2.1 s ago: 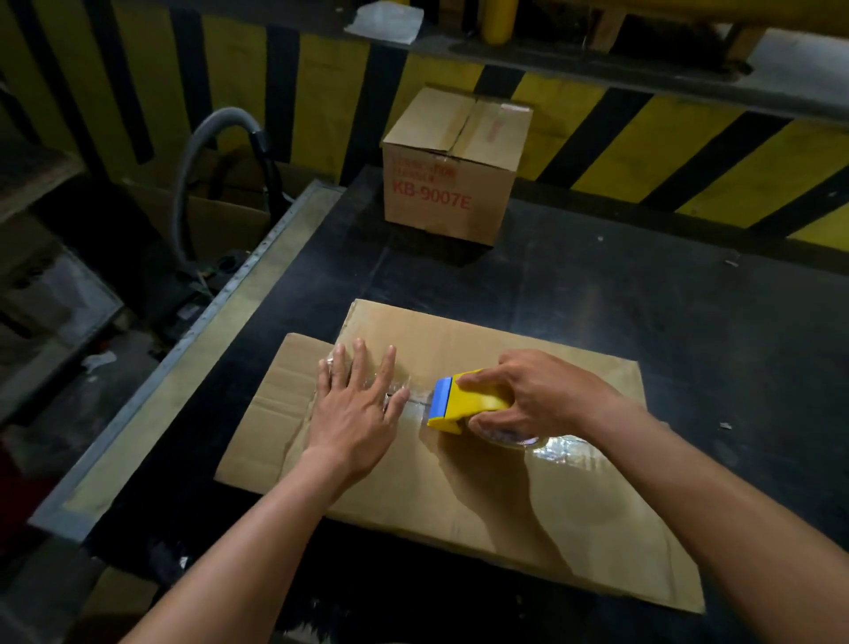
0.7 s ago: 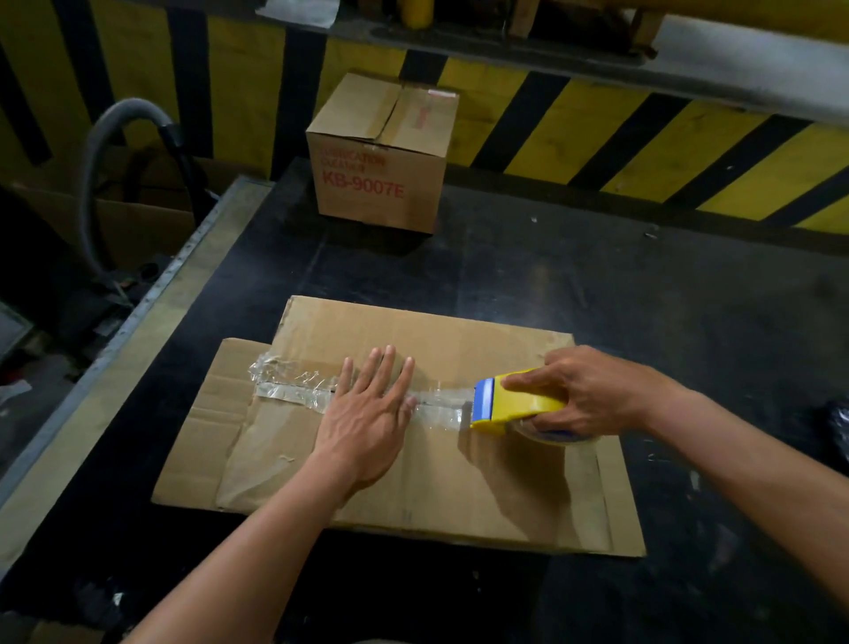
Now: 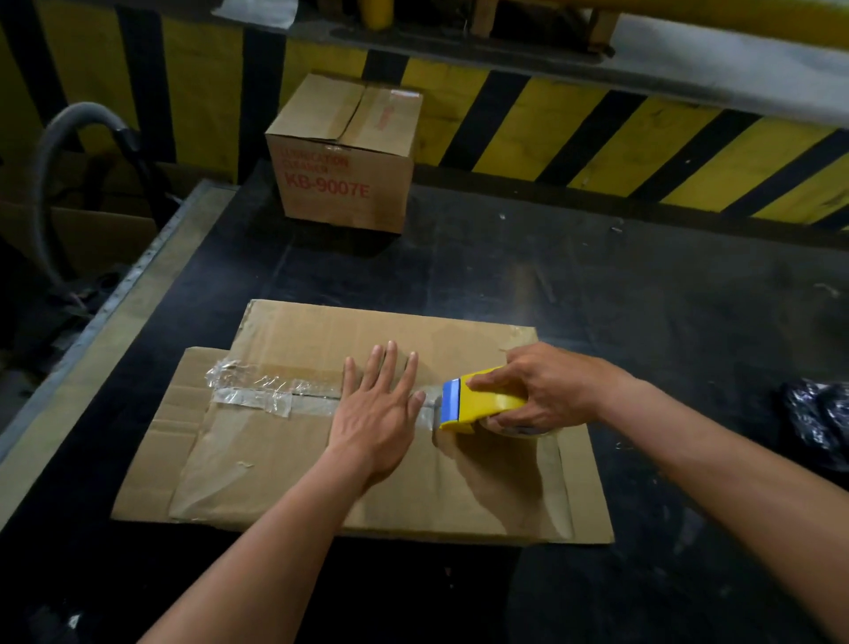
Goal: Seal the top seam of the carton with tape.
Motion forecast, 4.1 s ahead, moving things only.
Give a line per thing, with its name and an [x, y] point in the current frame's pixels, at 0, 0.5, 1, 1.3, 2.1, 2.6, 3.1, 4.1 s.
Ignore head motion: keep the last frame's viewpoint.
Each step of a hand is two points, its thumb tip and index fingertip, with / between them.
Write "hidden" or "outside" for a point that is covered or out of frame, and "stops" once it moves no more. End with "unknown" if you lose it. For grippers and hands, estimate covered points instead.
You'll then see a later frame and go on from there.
yellow and blue tape dispenser: [483, 404] [543, 405] [541, 410] [564, 411] [612, 397] [642, 410] [626, 413] [615, 413]
left hand: [419, 390]/[412, 348] [420, 388]/[413, 348] [468, 396]/[460, 356] [468, 394]/[459, 355] [516, 387]/[502, 348] [531, 402]/[511, 359] [564, 406]/[560, 364] [562, 411]/[554, 368]
right hand: [487, 417]/[464, 370] [550, 423]/[523, 374] [546, 422]/[521, 376] [573, 423]/[544, 380] [621, 416]/[588, 368] [661, 432]/[618, 383] [633, 429]/[600, 386] [622, 419]/[591, 393]

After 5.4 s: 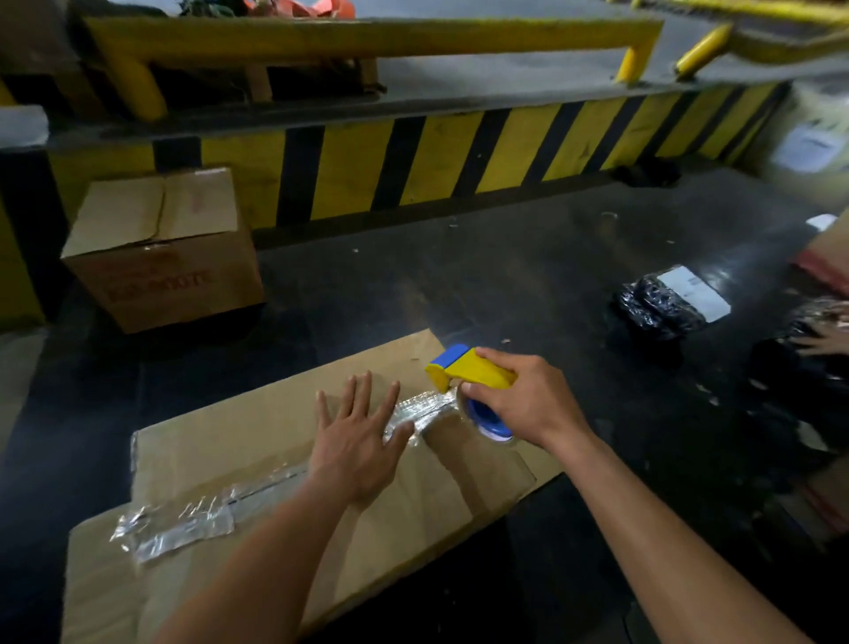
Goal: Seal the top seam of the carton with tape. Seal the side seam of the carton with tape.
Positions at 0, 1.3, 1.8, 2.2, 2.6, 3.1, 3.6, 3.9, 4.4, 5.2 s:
yellow and blue tape dispenser: [476, 382] [448, 379] [434, 376] [442, 376] [451, 366] [446, 361] [443, 365] stops
left hand: [411, 418]/[397, 377] [412, 352]/[424, 352] [405, 358]/[416, 357] [395, 325]/[397, 325] [418, 323]/[419, 321] [414, 331]/[415, 331] [410, 331]/[410, 332] [414, 332]/[414, 333] [415, 341]/[418, 343] [418, 335]/[424, 334]
right hand: [463, 385]/[476, 347] [445, 398]/[466, 348] [429, 401]/[451, 345] [428, 391]/[453, 343] [442, 379]/[457, 338] [438, 371]/[453, 337] [431, 368]/[450, 343] [438, 374]/[453, 345] [436, 371]/[448, 360] [428, 373]/[446, 343]

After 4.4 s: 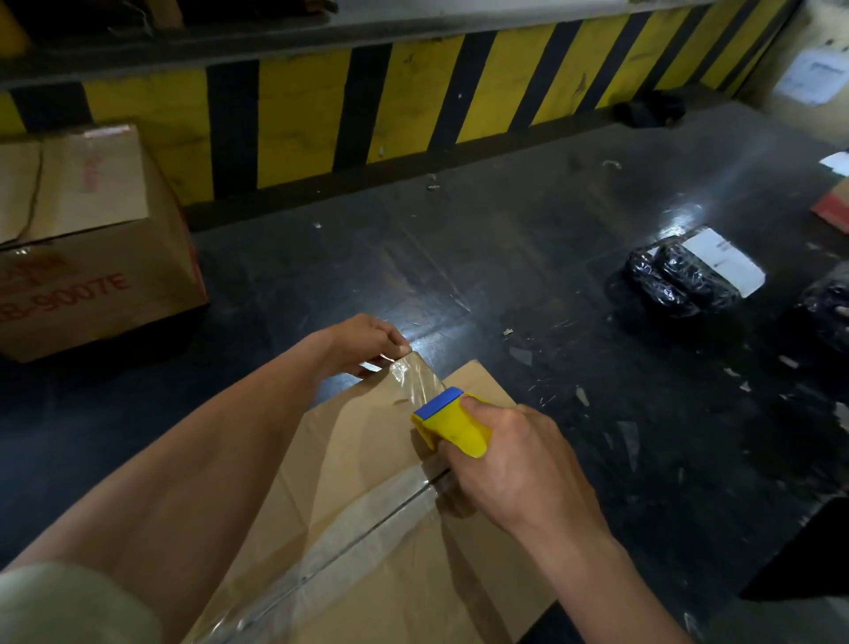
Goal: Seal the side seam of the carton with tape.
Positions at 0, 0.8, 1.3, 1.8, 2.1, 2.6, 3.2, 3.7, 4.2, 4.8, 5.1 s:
yellow and blue tape dispenser: [452, 424] [447, 425] [463, 420] [456, 420] [457, 436] [500, 477] [493, 485] [547, 554] [560, 569] [600, 602] [611, 631]
left hand: [403, 355]/[407, 358] [408, 352]/[414, 349] [416, 357]/[420, 339] [405, 357]/[404, 378] [424, 361]/[416, 350] [422, 358]/[412, 364] [454, 431]/[442, 381] [469, 435]/[455, 374] [476, 429]/[458, 370] [516, 461]/[486, 392] [516, 463]/[486, 393]
right hand: [443, 432]/[456, 404] [431, 434]/[451, 379] [451, 433]/[468, 392] [444, 430]/[464, 380] [446, 442]/[465, 390] [488, 492]/[507, 434] [484, 498]/[500, 454] [547, 577]/[556, 505] [554, 589]/[564, 532] [589, 636]/[599, 536] outside/[609, 559]

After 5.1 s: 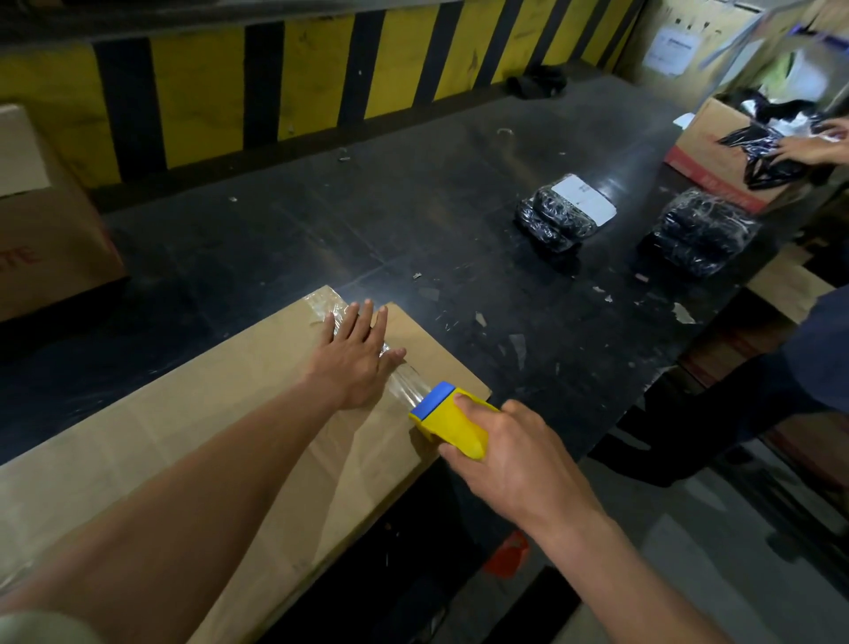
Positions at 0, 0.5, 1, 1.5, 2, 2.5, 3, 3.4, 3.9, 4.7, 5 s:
yellow and blue tape dispenser: [451, 420] [462, 425] [487, 460] [506, 481] [482, 465] [493, 463] [487, 492] [522, 462] [170, 471] [53, 520] outside
left hand: [402, 347]/[382, 306] [432, 372]/[411, 324] [458, 396]/[436, 343] [461, 403]/[438, 349] [462, 405]/[438, 349] [467, 408]/[439, 349] [465, 405]/[438, 349] [421, 390]/[401, 349] [99, 470]/[112, 446] outside outside/[22, 467]
right hand: [438, 436]/[452, 379] [456, 439]/[467, 395] [475, 479]/[494, 424] [493, 507]/[512, 442] [477, 467]/[489, 459] [475, 456]/[493, 450] [473, 487]/[483, 483] [508, 471]/[503, 434] [128, 487]/[174, 406] [23, 549]/[63, 456] outside/[0, 460]

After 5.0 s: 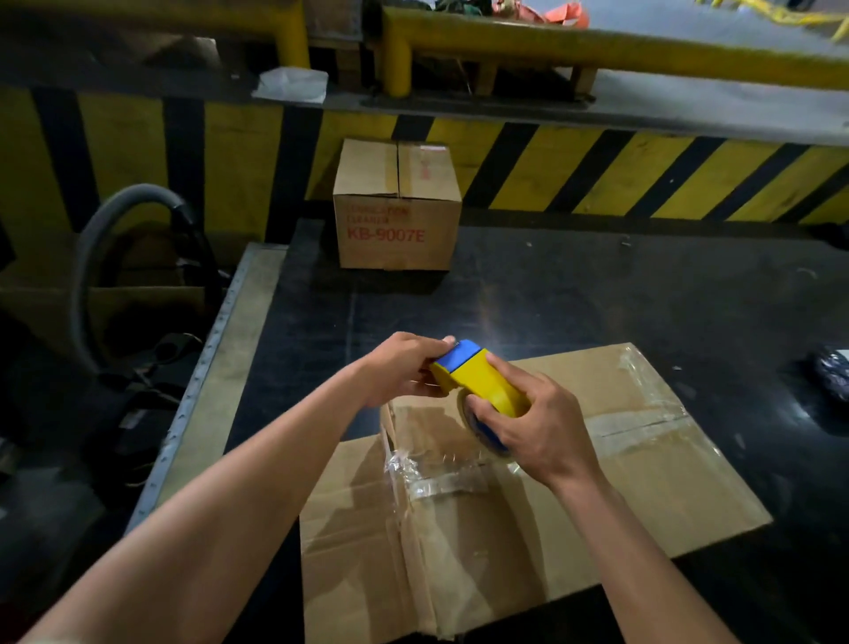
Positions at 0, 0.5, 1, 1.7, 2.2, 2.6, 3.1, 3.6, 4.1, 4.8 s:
yellow and blue tape dispenser: [480, 382] [475, 369] [456, 375] [430, 417] [424, 434] [424, 439] [429, 451] stops
left hand: [454, 340]/[458, 361] [439, 329]/[452, 346] [420, 364]/[434, 362] [399, 361]/[403, 366] [395, 365]/[398, 370] [398, 367]/[401, 374] [403, 374]/[406, 376] [400, 377]/[401, 381] [406, 379]/[398, 383] [416, 393]/[424, 391]
right hand: [471, 397]/[492, 351] [474, 387]/[490, 336] [451, 397]/[469, 341] [411, 429]/[447, 380] [403, 440]/[437, 393] [404, 445]/[440, 398] [406, 458]/[444, 410] [408, 455]/[442, 408] [406, 450]/[441, 405] [408, 448]/[442, 406]

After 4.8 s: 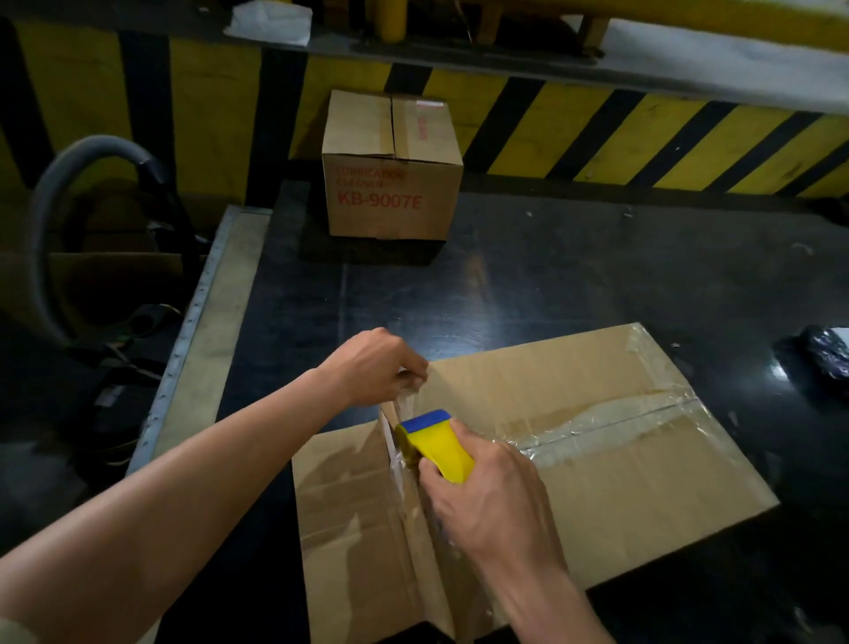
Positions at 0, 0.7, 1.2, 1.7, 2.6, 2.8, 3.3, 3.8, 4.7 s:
yellow and blue tape dispenser: [438, 446] [447, 490] [463, 519] [469, 541] [488, 614] [489, 618] outside outside outside
left hand: [419, 377]/[427, 375] [423, 393]/[429, 372] [426, 407]/[431, 369] [448, 447]/[448, 393] [447, 450]/[450, 399] [448, 456]/[448, 424] [437, 482]/[439, 428] [445, 467]/[446, 419] [476, 468]/[442, 397]
right hand: [420, 445]/[453, 396] [433, 488]/[461, 441] [448, 525]/[482, 456] [456, 545]/[483, 482] [483, 621]/[511, 539] [484, 626]/[507, 546] outside/[528, 566] outside/[549, 634] outside/[529, 617]

